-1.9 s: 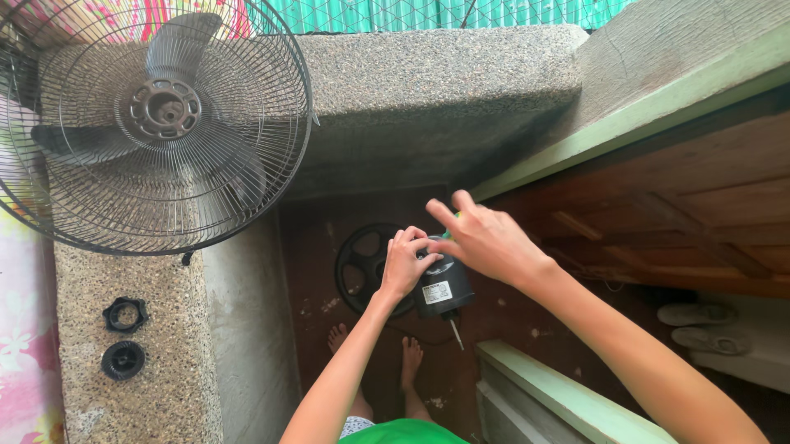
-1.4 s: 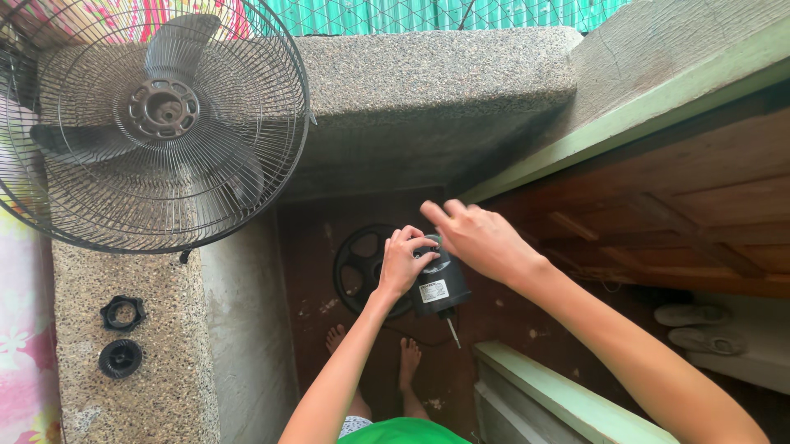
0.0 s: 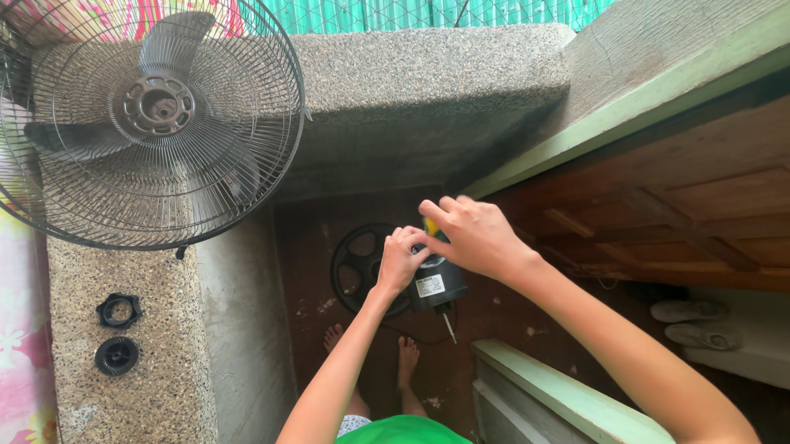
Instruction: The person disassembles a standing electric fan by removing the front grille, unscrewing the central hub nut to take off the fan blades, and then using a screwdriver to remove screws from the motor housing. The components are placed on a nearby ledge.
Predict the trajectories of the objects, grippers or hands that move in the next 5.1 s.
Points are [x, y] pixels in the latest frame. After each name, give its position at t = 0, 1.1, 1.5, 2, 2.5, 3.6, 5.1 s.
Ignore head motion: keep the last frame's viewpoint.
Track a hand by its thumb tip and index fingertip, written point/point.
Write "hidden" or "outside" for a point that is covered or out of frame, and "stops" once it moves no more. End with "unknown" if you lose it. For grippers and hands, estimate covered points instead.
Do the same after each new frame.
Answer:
green and yellow screwdriver: [431, 226] [487, 209] [489, 225] [463, 236] [262, 285] [227, 317] [489, 317]
small black oscillation knob: hidden hidden hidden [394, 296] hidden [124, 401] [124, 410]
left hand: [432, 251]/[429, 245] [427, 251]/[438, 251] [423, 269]/[438, 264] [390, 297]/[406, 285] [214, 359]/[226, 341] [141, 394]/[126, 378] [434, 287]/[411, 252]
right hand: [427, 238]/[428, 210] [501, 184]/[507, 186] [511, 197]/[514, 198] [490, 205]/[488, 208] [271, 252]/[276, 248] [244, 289]/[251, 287] [481, 323]/[482, 324]

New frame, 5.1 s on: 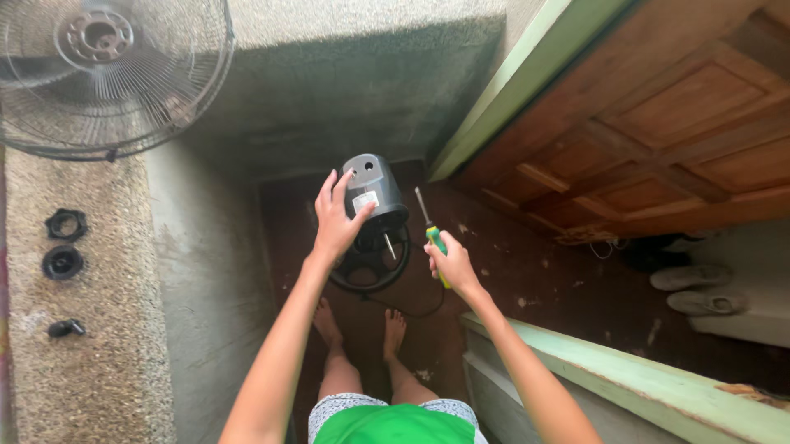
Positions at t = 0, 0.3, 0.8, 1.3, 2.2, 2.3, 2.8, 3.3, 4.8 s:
green and yellow screwdriver: [434, 238] [436, 250] [434, 252] [440, 225] [397, 133] [396, 120] [389, 91] [393, 113] [381, 140]
black fan stand with motor housing: [373, 195] [374, 192] [374, 192] [377, 194] [348, 132] [345, 115] [345, 83] [338, 75] [338, 74]
left hand: [373, 206]/[348, 174] [389, 189]/[323, 176] [386, 187]/[324, 186] [364, 234]/[344, 206] [337, 166]/[323, 149] [333, 150]/[316, 126] [330, 110]/[319, 105] [320, 99]/[315, 110] [323, 99]/[320, 109]
right hand: [426, 243]/[430, 247] [434, 260]/[435, 260] [435, 262]/[431, 260] [427, 234]/[429, 223] [380, 139]/[389, 144] [377, 124]/[389, 132] [371, 88]/[382, 100] [384, 112]/[388, 125] [377, 130]/[371, 142]

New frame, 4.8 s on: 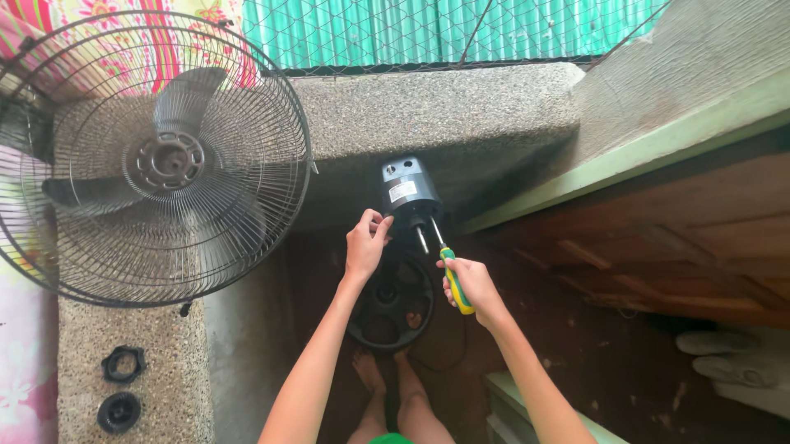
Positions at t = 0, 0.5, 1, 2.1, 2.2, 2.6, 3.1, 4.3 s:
green and yellow screwdriver: [451, 269] [450, 253] [454, 254] [452, 264] [449, 264] [448, 263] [443, 262] [436, 274]
right hand: [448, 260]/[437, 267] [450, 257]/[445, 258] [460, 266]/[458, 257] [450, 277]/[485, 241] [452, 275]/[483, 242] [452, 274]/[492, 244] [458, 273]/[485, 248] [444, 280]/[455, 262]

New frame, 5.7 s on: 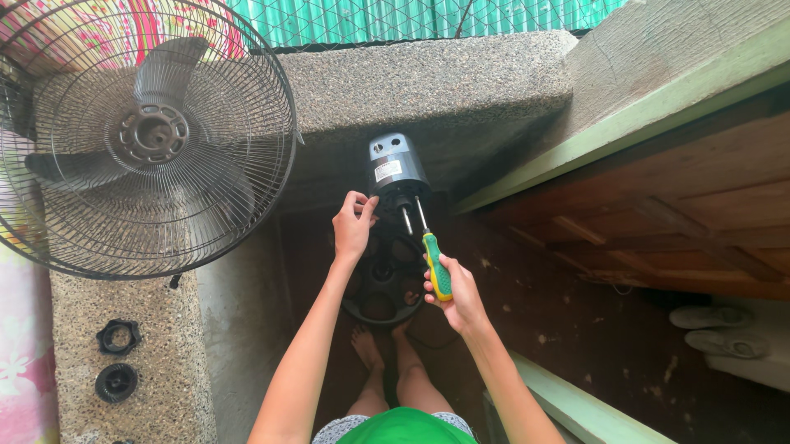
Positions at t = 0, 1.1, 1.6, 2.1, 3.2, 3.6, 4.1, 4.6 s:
green and yellow screwdriver: [432, 252] [402, 270] [402, 270] [402, 277] [426, 170] [414, 168] [413, 165] [417, 162]
left hand: [376, 198]/[368, 204] [372, 195]/[384, 214] [373, 195]/[379, 209] [374, 193]/[376, 210] [378, 195]/[378, 206] [287, 251]/[287, 272] [33, 270]/[58, 295] [94, 291]/[106, 291]
right hand: [442, 257]/[426, 258] [412, 280]/[404, 280] [409, 284]/[408, 279] [413, 292]/[409, 286] [418, 193]/[441, 177] [408, 186]/[428, 172] [405, 189]/[427, 167] [411, 189]/[432, 170]

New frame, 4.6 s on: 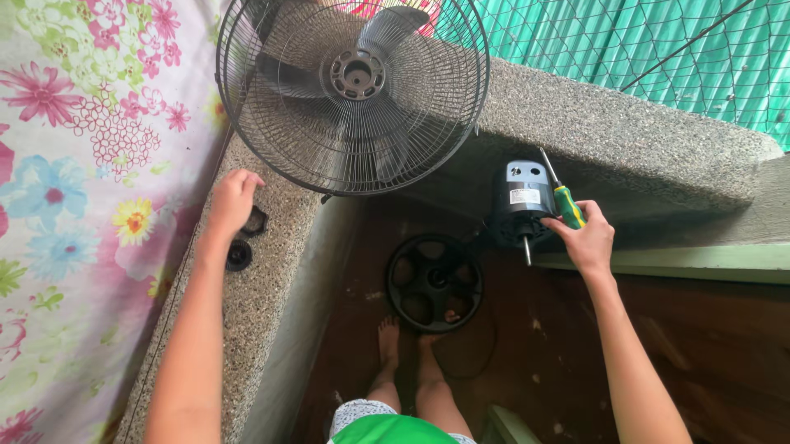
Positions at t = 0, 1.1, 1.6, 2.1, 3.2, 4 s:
green and yellow screwdriver: [563, 199] [562, 202] [560, 207] [562, 208] [556, 279] [544, 282]
black fan stand with motor housing: [523, 197] [527, 202] [522, 203] [529, 202] [535, 206] [539, 207]
round black blade cap: [237, 255] [301, 251] [469, 234] [499, 212] [510, 216] [513, 214]
left hand: [254, 178]/[258, 182] [317, 254]/[300, 232] [480, 239]/[471, 217] [510, 218]/[510, 203] [516, 222]/[514, 207] [518, 224]/[511, 188]
right hand: [545, 219]/[571, 212] [544, 222]/[569, 214] [543, 221]/[568, 217] [541, 224]/[565, 221] [553, 291]/[569, 285] [536, 295]/[553, 287]

